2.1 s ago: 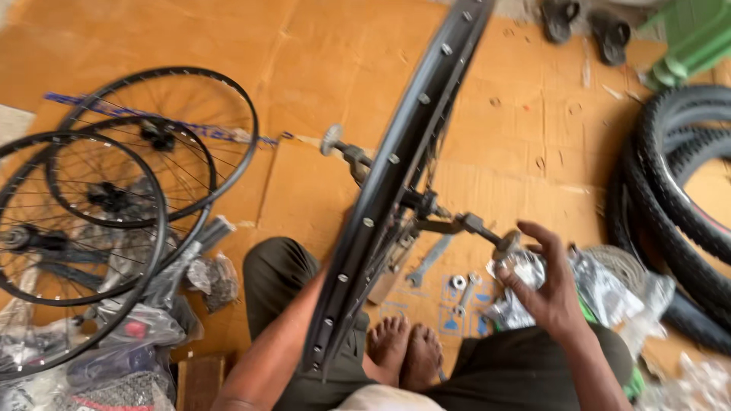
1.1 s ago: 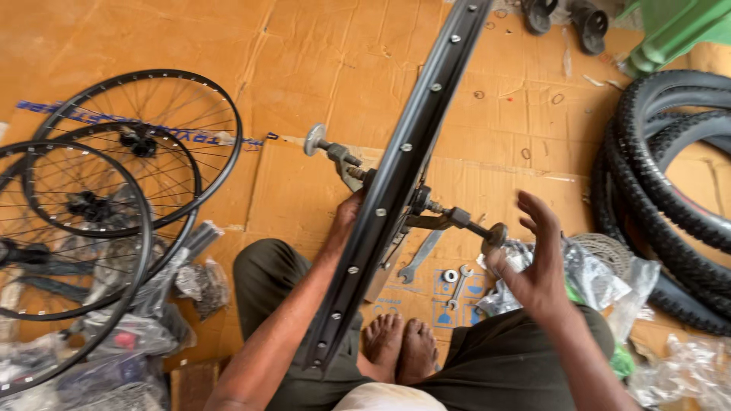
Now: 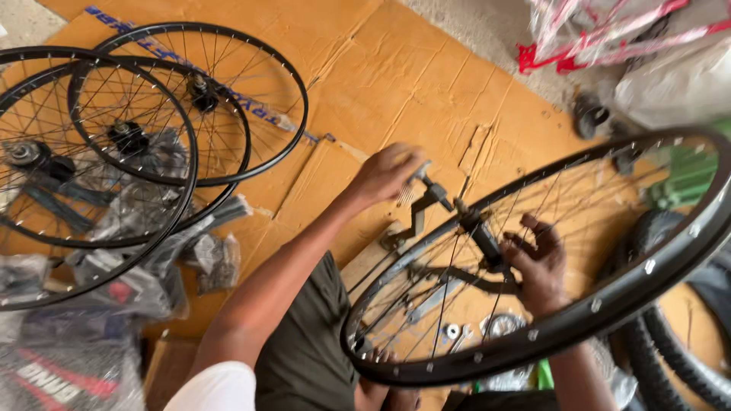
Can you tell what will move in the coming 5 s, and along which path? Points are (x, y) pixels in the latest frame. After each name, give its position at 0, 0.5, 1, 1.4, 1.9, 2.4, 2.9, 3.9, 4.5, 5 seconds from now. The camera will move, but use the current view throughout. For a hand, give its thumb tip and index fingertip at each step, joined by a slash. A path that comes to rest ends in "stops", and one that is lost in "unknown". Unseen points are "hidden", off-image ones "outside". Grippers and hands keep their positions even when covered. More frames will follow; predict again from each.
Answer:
black spoked bicycle wheel: (508, 249) (508, 251) (507, 244) (508, 247) (508, 249) (514, 255) (514, 256) (521, 260) (521, 281) (521, 281)
truing stand screw with round knob: (418, 170) (417, 169) (420, 169) (419, 169) (415, 168) (419, 169) (419, 171) (425, 173) (428, 177) (446, 194)
left hand: (421, 157)/(416, 162) (421, 150)/(402, 170) (416, 146)/(402, 168) (412, 142)/(409, 165) (399, 138)/(406, 157) (409, 141)/(411, 156) (403, 134)/(408, 156) (436, 156)/(448, 148) (441, 151)/(437, 157) (448, 179)/(452, 171)
right hand: (507, 250)/(525, 221) (506, 254)/(525, 230) (496, 254)/(518, 224) (500, 258)/(514, 238) (496, 257)/(511, 231) (499, 259)/(515, 233) (501, 260)/(521, 240) (505, 263)/(527, 241) (525, 327)/(535, 306) (548, 318)/(537, 318)

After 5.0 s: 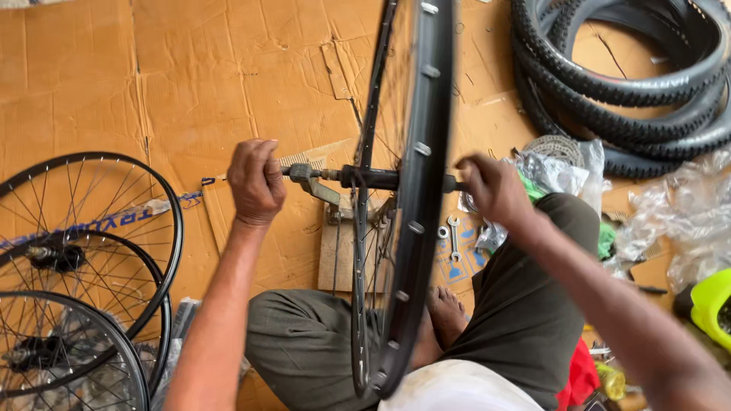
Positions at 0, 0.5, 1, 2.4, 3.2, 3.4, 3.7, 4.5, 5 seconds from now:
black spoked bicycle wheel: (400, 183) (400, 183) (400, 183) (400, 183) (319, 167) (301, 179) (301, 193) (312, 206) (297, 216)
round silver spoke key: (442, 233) (442, 233) (442, 233) (442, 233) (402, 250) (396, 253) (400, 247) (370, 242) (349, 237)
truing stand screw with round knob: (274, 170) (275, 167) (260, 173) (219, 197) (200, 191) stops
left hand: (273, 150)/(271, 140) (289, 127)/(278, 136) (272, 129)/(262, 148) (228, 146)/(229, 178) (319, 244)/(243, 190) (303, 283)/(204, 211) (329, 294)/(271, 210) outside/(265, 379) outside
right hand: (461, 164)/(460, 168) (462, 156)/(463, 167) (452, 171)/(453, 175) (407, 202)/(415, 191) (403, 238)/(408, 233) (400, 248)/(401, 246) (396, 249)/(401, 246) (338, 249)/(347, 244) (338, 257)/(346, 243)

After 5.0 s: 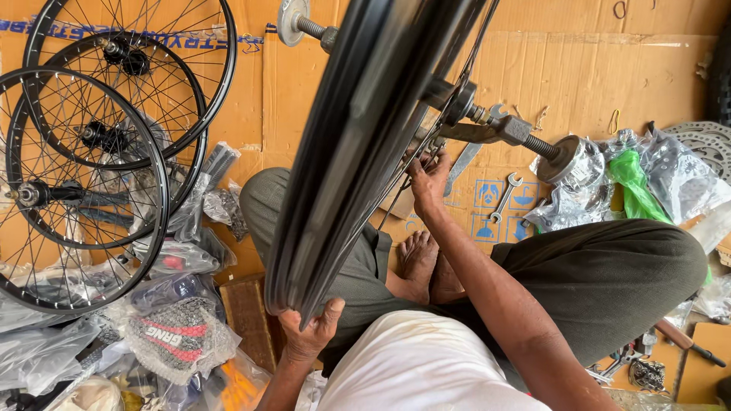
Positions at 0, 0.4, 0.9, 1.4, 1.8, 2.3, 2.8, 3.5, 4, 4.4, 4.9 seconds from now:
black spoked bicycle wheel: (394, 97) (386, 92) (384, 96) (383, 93) (383, 89) (384, 91) (370, 82) (405, 88) (404, 86) (399, 91) (400, 96)
round silver spoke key: (436, 146) (434, 146) (433, 147) (433, 147) (434, 144) (434, 149) (423, 183) (347, 274) (339, 283) (334, 294) (329, 307)
left hand: (339, 305)/(300, 286) (343, 294)/(322, 276) (341, 289)/(323, 268) (346, 268)/(333, 251) (329, 300)/(306, 278) (346, 278)/(333, 260) (273, 312)/(235, 264) (302, 310)/(306, 283) (302, 313)/(301, 284) (301, 325)/(288, 289) (292, 338)/(291, 307)
right hand: (414, 161)/(429, 151) (410, 161)/(429, 149) (408, 162)/(426, 150) (407, 160)/(425, 151) (409, 156)/(424, 147) (409, 158)/(425, 150) (411, 188)/(412, 186) (352, 285)/(348, 251) (369, 277)/(340, 273) (329, 277)/(320, 265) (323, 331)/(302, 307)

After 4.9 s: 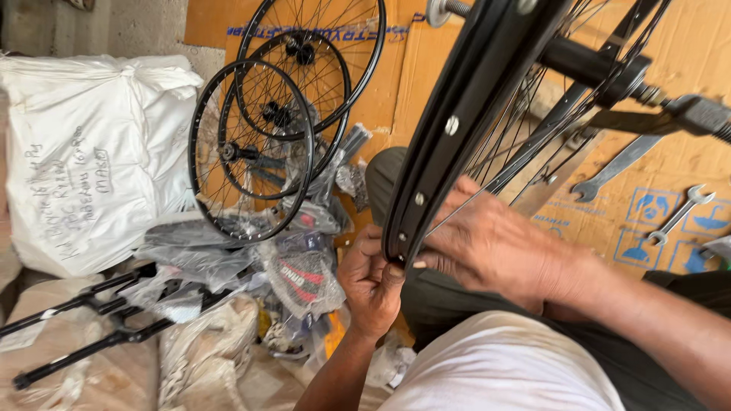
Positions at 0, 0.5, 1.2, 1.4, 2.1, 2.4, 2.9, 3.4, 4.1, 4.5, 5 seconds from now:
black spoked bicycle wheel: (537, 74) (548, 72) (543, 69) (537, 68) (534, 62) (542, 49) (550, 32) (543, 71) (598, 67) (610, 60) (618, 60)
round silver spoke key: (431, 248) (422, 259) (426, 254) (425, 246) (569, 170) (609, 148) (606, 122) (585, 140) hidden hidden hidden
left hand: (397, 273)/(400, 253) (405, 266)/(395, 241) (409, 260)/(399, 230) (411, 264)/(386, 218) (395, 229)/(385, 199) (392, 208)/(393, 190) (404, 206)/(407, 185) (419, 284)/(417, 236) (465, 266)/(429, 219) (462, 261)/(433, 225) (457, 258)/(432, 228)
right hand: (423, 271)/(409, 247) (441, 250)/(436, 239) (434, 251)/(432, 243) (450, 237)/(443, 229) (520, 221)/(529, 211) (581, 149)/(611, 142) (569, 130)/(596, 119) (551, 151)/(566, 150) (575, 153)/(556, 153) (570, 161)/(553, 160) (567, 163)/(554, 162)

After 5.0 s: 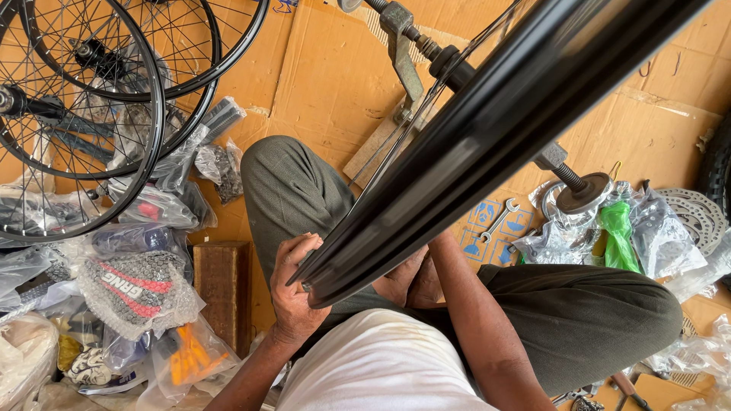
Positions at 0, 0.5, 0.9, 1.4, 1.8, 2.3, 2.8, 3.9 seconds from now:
black spoked bicycle wheel: (491, 103) (482, 105) (496, 103) (435, 91) (456, 88) (446, 117) (495, 106) (484, 107)
left hand: (342, 270)/(317, 240) (330, 329)/(289, 262) (334, 284)/(312, 254) (338, 278)/(320, 256) (336, 301)/(297, 254) (298, 276)/(306, 226) (323, 287)/(323, 248) (321, 297)/(302, 289)
right hand: (428, 173)/(417, 169) (419, 165)/(410, 161) (417, 170)/(411, 165) (411, 165)/(425, 156) (423, 161)/(436, 153) (388, 247)/(397, 236) (387, 282)/(360, 258) (354, 286)/(351, 272)

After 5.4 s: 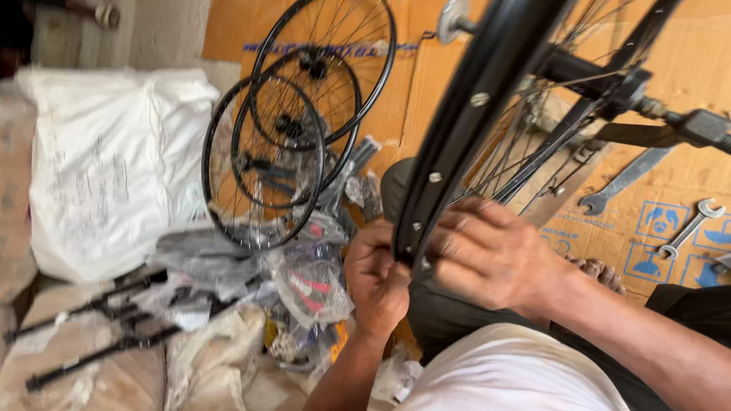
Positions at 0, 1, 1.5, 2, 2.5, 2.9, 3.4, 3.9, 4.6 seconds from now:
black spoked bicycle wheel: (543, 86) (554, 42) (572, 65) (561, 51) (546, 65) (548, 93) (598, 78) (611, 76) (591, 74)
round silver spoke key: (427, 265) (437, 261) (441, 260) (639, 150) (596, 146) (586, 159) hidden hidden hidden
left hand: (409, 268)/(403, 245) (421, 239)/(399, 208) (412, 254)/(404, 208) (398, 189)/(410, 175) (409, 240)/(414, 219) (425, 288)/(429, 270) (459, 264)/(431, 221) (462, 258)/(434, 224) (440, 267)/(406, 229)
right hand: (441, 265)/(446, 258) (458, 232)/(457, 220) (448, 272)/(449, 263) (595, 158)/(639, 148) (565, 144)/(590, 141) (556, 169)/(581, 159) (549, 176)/(554, 171) (561, 184)/(565, 180) (557, 183)/(559, 179)

